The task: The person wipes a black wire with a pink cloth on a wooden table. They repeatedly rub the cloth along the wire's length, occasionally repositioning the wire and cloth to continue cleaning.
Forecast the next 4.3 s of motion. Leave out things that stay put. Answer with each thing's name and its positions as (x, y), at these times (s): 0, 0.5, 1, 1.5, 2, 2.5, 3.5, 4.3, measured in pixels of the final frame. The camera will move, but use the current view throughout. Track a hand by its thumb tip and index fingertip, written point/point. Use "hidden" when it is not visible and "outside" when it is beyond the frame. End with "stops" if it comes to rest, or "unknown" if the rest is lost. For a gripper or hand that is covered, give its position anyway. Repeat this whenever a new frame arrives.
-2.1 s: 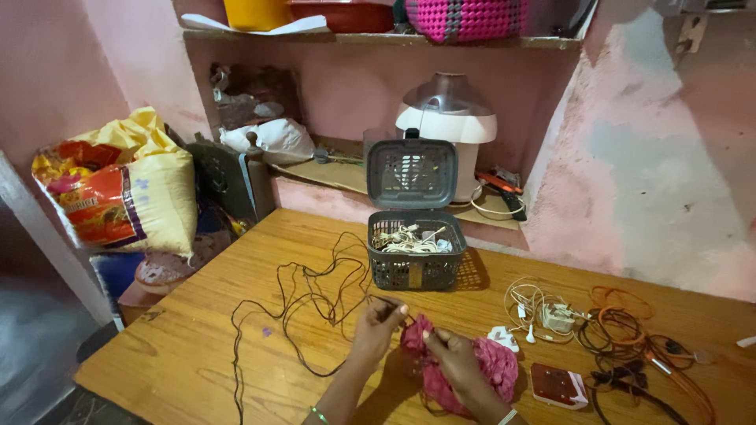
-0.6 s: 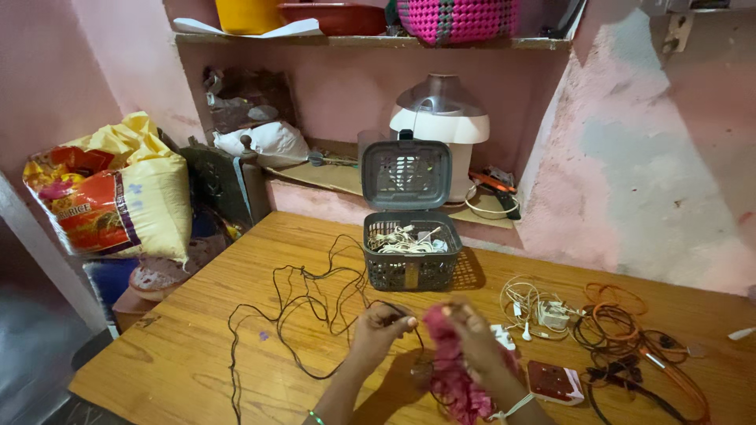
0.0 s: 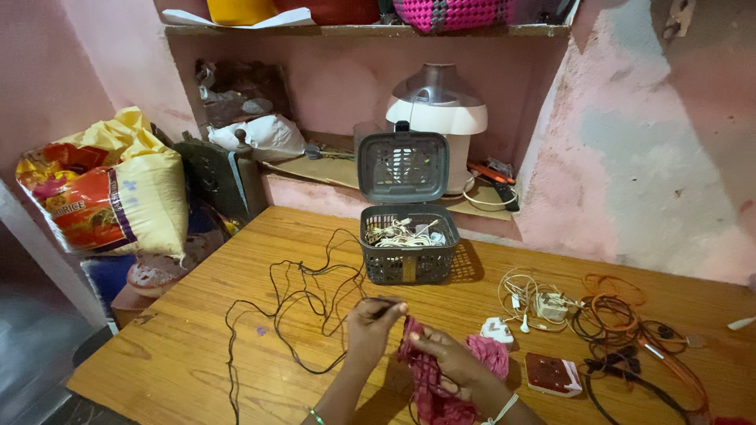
pink cloth: (449, 378) (465, 379) (454, 373) (445, 388) (446, 392) (461, 384) stops
left hand: (402, 307)/(402, 307) (306, 274)/(308, 277) (385, 297)/(386, 296) (399, 303)/(397, 303) (401, 309)/(398, 306) (340, 277)/(342, 274) (334, 285)/(342, 285) (264, 283)/(273, 283)
right hand: (412, 332)/(403, 332) (396, 380)/(392, 386) (457, 309)/(450, 311) (418, 345)/(409, 344) (413, 365)/(411, 376) (395, 368)/(406, 387) (402, 354)/(398, 371) (396, 366)/(395, 381)

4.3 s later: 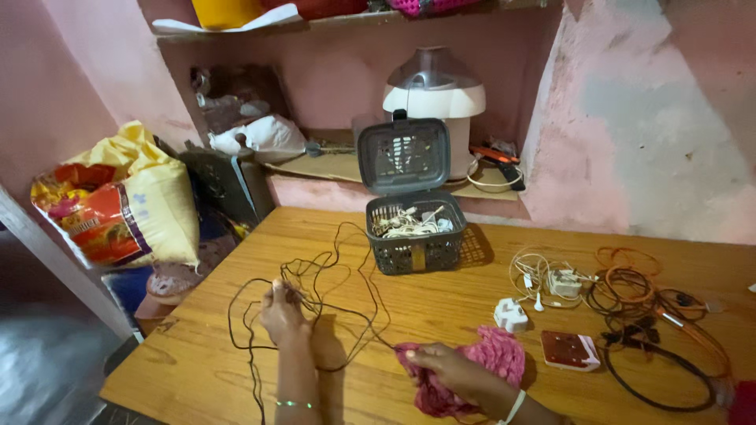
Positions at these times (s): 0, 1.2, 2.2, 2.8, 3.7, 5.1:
pink cloth: (470, 371) (470, 361) (463, 368) (469, 370) (472, 358) (518, 321)
left hand: (274, 282)/(283, 281) (293, 274)/(302, 273) (425, 307)/(427, 303) (384, 288)/(387, 287) (440, 336)/(437, 336) (394, 297)/(393, 291)
right hand: (408, 354)/(408, 369) (409, 338)/(407, 356) (428, 318)/(418, 311) (404, 355)/(406, 357) (432, 315)/(439, 288) (549, 268)/(559, 253)

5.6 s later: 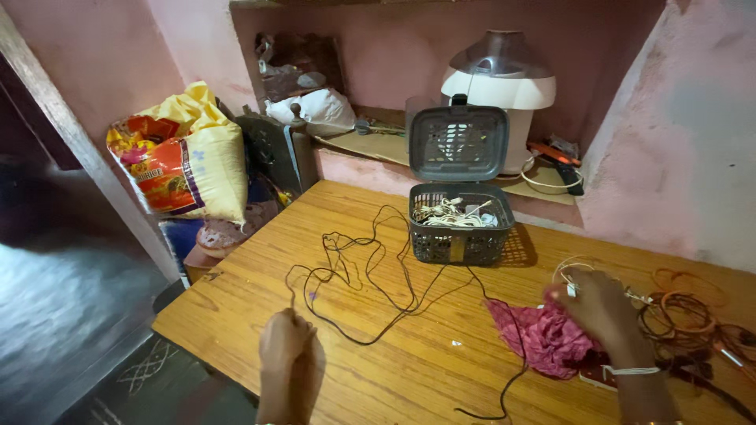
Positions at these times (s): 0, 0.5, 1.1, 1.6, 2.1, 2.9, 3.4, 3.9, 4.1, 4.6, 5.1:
thin black wire: (359, 274) (426, 290) (450, 293) (441, 296) (445, 299) (453, 292) (443, 295) (435, 293) (442, 287) (432, 281) (434, 283)
pink cloth: (543, 335) (574, 323) stops
left hand: (308, 320)/(297, 318) (453, 331)/(459, 321) (449, 285)/(445, 283) (451, 279)/(458, 284) (424, 258)/(433, 261) (444, 282)/(439, 291) (516, 347)/(517, 359) (497, 327)/(499, 339) (475, 300)/(482, 307) (455, 282)/(464, 285) (461, 283)/(462, 285)
right hand: (553, 294)/(558, 281) (478, 323)/(462, 275) (496, 287)/(496, 284) (499, 289)/(490, 295) (481, 304)/(474, 295) (522, 277)/(514, 274) (513, 284)/(504, 276) (509, 288)/(505, 278) (526, 285)/(544, 261) (499, 297)/(492, 281) (487, 298)/(483, 296)

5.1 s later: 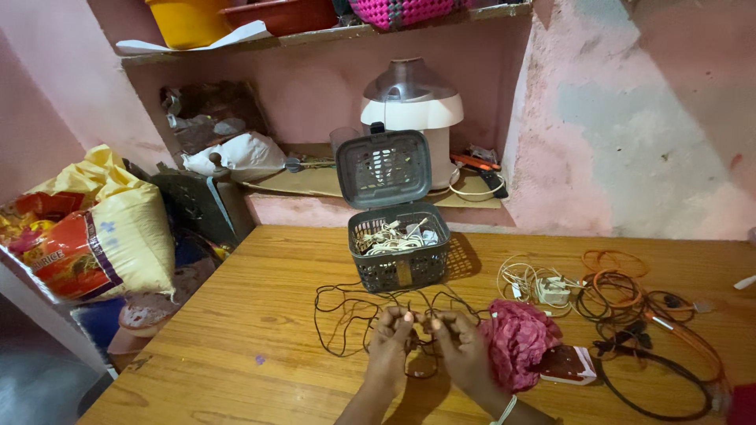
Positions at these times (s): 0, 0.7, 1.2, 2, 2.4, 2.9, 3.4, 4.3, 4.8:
thin black wire: (383, 321) (382, 318) (379, 317) (376, 331) (373, 340) (366, 326) (387, 335) (387, 324) (378, 329)
left hand: (409, 316)/(410, 317) (419, 321)/(415, 317) (410, 317)/(409, 315) (319, 300)/(321, 298) (298, 304)/(305, 303) (380, 317)/(401, 323) (336, 306)/(345, 311) (342, 294)/(369, 291) (405, 318)/(419, 325)
right hand: (437, 325)/(434, 323) (426, 336)/(425, 328) (419, 340)/(418, 333) (401, 358)/(406, 367) (402, 374)/(408, 379) (418, 337)/(412, 344) (397, 356)/(405, 376) (417, 343)/(420, 354) (420, 339)/(419, 346)

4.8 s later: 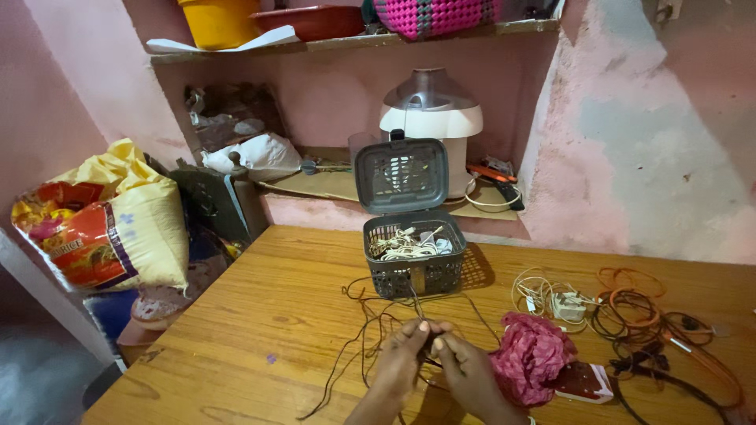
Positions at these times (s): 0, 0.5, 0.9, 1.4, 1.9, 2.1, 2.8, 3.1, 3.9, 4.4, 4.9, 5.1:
thin black wire: (397, 331) (388, 335) (370, 339) (386, 324) (397, 318) (408, 317) (384, 333) (370, 336) (381, 303) (379, 313) (329, 320) (309, 322)
left hand: (425, 322)/(439, 329) (353, 296)/(363, 305) (288, 290)/(297, 293) (262, 304)/(260, 313) (261, 331)/(247, 324) (247, 331)/(241, 328) (346, 295)/(354, 301) (306, 297)/(311, 307) (383, 304)/(403, 303) (371, 298)/(377, 305) (273, 310)/(276, 309) (246, 322)/(254, 309)
right hand: (439, 344)/(437, 351) (408, 353)/(414, 372) (417, 371)/(428, 377) (496, 327)/(511, 344) (583, 318)/(584, 321) (631, 301)/(634, 303) (395, 344)/(395, 339) (397, 345)/(392, 364) (430, 333)/(429, 331) (426, 347)/(426, 337) (443, 329)/(444, 320) (461, 321)/(469, 318)

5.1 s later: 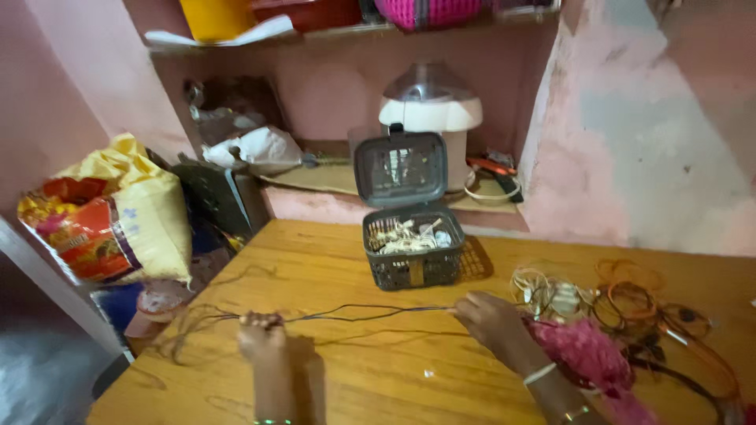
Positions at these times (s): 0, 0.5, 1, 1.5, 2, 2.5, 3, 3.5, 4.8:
thin black wire: (307, 316) (330, 345) (317, 328) (306, 312) (298, 313) (287, 315) (305, 313) (314, 311) (268, 315)
left hand: (245, 318)/(254, 305) (409, 313)/(431, 306) (354, 299)/(373, 322) (328, 292)/(343, 312) (308, 299)/(322, 317) (295, 301)/(311, 315) (322, 296)/(335, 315) (335, 292)/(347, 314) (274, 297)/(290, 314)
right hand: (454, 312)/(462, 308) (432, 324)/(428, 314) (421, 335)/(420, 325) (434, 355)/(434, 297) (455, 311)/(459, 320) (460, 317)/(457, 304) (459, 313)/(460, 262) (460, 305)/(485, 269) (478, 318)/(494, 323)

